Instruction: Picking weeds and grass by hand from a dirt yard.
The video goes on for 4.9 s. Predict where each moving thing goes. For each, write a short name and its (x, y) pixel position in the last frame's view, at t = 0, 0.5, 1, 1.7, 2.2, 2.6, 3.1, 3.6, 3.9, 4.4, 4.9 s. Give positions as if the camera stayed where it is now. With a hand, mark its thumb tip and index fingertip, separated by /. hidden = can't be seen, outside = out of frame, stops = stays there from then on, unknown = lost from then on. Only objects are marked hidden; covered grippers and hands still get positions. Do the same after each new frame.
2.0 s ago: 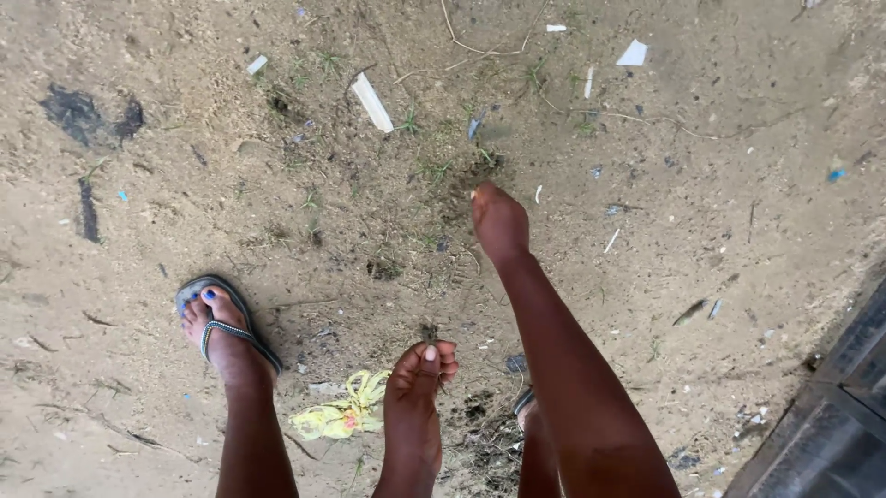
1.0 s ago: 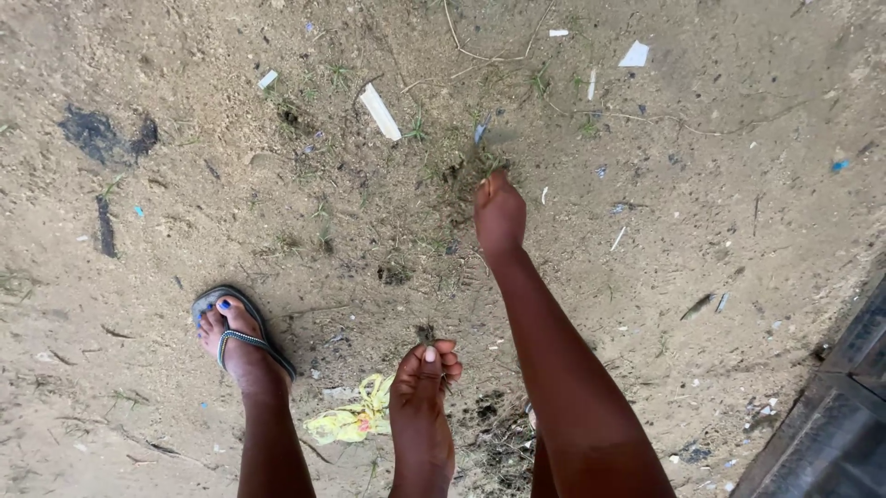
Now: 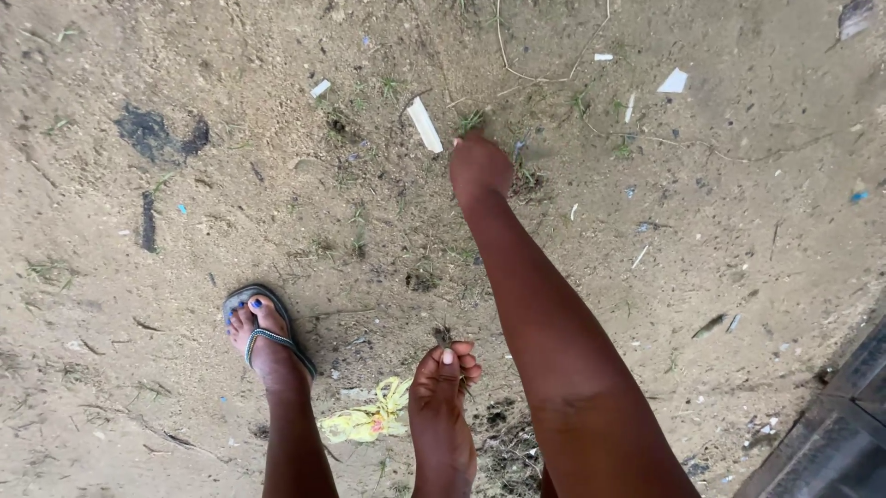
small bunch of weeds with soil: (443, 338) (453, 336) (449, 334) (453, 339) (456, 338) (458, 340) (461, 340) (460, 338) (459, 339) (464, 336) (468, 340)
left hand: (448, 351)/(467, 347) (458, 351)/(476, 347) (453, 354)/(471, 348) (459, 353)/(478, 350) (461, 354)/(479, 349) (462, 355)/(480, 351) (467, 353)/(485, 350) (466, 354)/(485, 350) (465, 354)/(484, 351) (469, 353)/(486, 350) (472, 357)/(489, 353)
right hand: (459, 144)/(471, 145) (486, 187)/(487, 191) (452, 152)/(456, 151) (462, 180)/(466, 181) (480, 193)/(486, 190) (476, 186)/(470, 191) (456, 178)/(465, 178) (471, 196)/(478, 193) (462, 193)/(464, 190) (537, 182)/(544, 177) (551, 190)/(553, 192)

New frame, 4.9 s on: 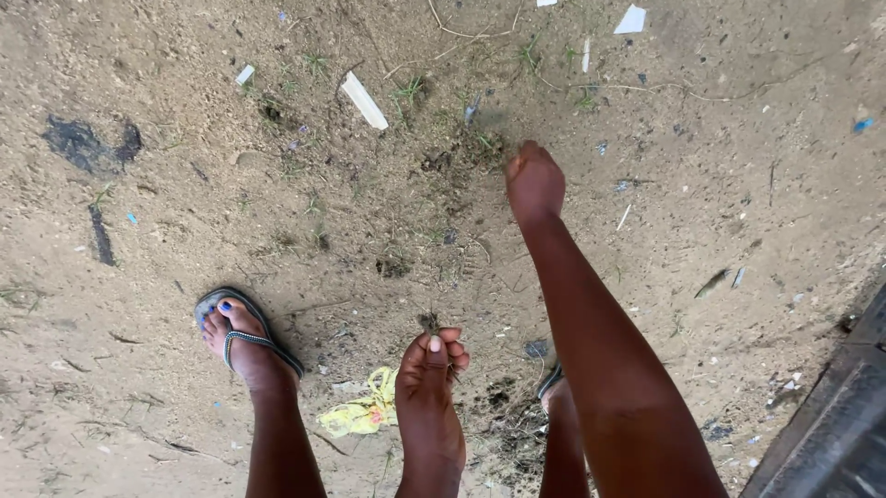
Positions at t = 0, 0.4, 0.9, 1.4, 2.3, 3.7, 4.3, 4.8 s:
small bunch of weeds with soil: (429, 322) (429, 325) (374, 337) (389, 363) (407, 371) (392, 371) (393, 367) (401, 363)
left hand: (434, 340)/(453, 334) (436, 341)/(454, 337) (384, 355)/(402, 349) (394, 381)/(407, 375) (412, 385)/(426, 378) (397, 385)/(410, 377) (397, 383)/(412, 375) (406, 379)/(421, 371)
right hand: (517, 157)/(520, 160) (479, 148)/(479, 152) (504, 213)/(503, 212) (445, 224)/(445, 223) (426, 317)/(432, 312) (388, 276)/(390, 279) (406, 238)/(410, 236) (441, 254)/(442, 252)

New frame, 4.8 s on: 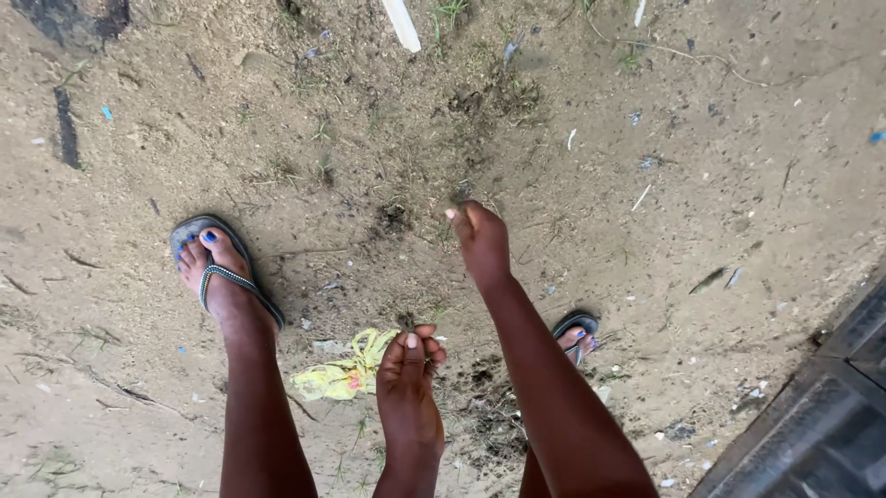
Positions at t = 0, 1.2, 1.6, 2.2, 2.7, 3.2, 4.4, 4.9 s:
small bunch of weeds with soil: (406, 321) (413, 323) (416, 320) (413, 317) (415, 302) (417, 292) (413, 240) (769, 107)
left hand: (410, 339)/(427, 332) (417, 337)/(434, 330) (423, 337)/(440, 331) (419, 335)/(437, 329) (419, 319)/(430, 312) (421, 317)/(417, 297) (417, 286)/(428, 270) (775, 136)/(752, 141)
right hand: (455, 214)/(455, 214) (488, 203)/(485, 208) (470, 233)/(467, 233) (457, 220)/(460, 225) (579, 215)/(585, 193) (561, 319)/(577, 280) (518, 320)/(517, 300) outside/(879, 206)

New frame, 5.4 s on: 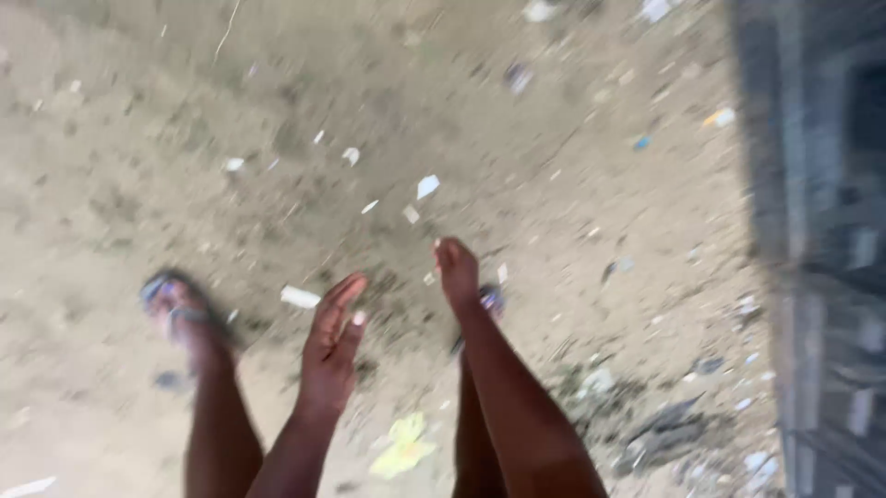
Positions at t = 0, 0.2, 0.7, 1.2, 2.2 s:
left hand: (361, 315)/(359, 281) (329, 321)/(336, 296) (323, 304)/(329, 293) (335, 299)/(344, 291) (338, 299)/(347, 292)
right hand: (440, 243)/(437, 250) (411, 233)/(416, 235) (401, 220)/(405, 222) (389, 230)/(389, 237) (378, 235)/(376, 245)

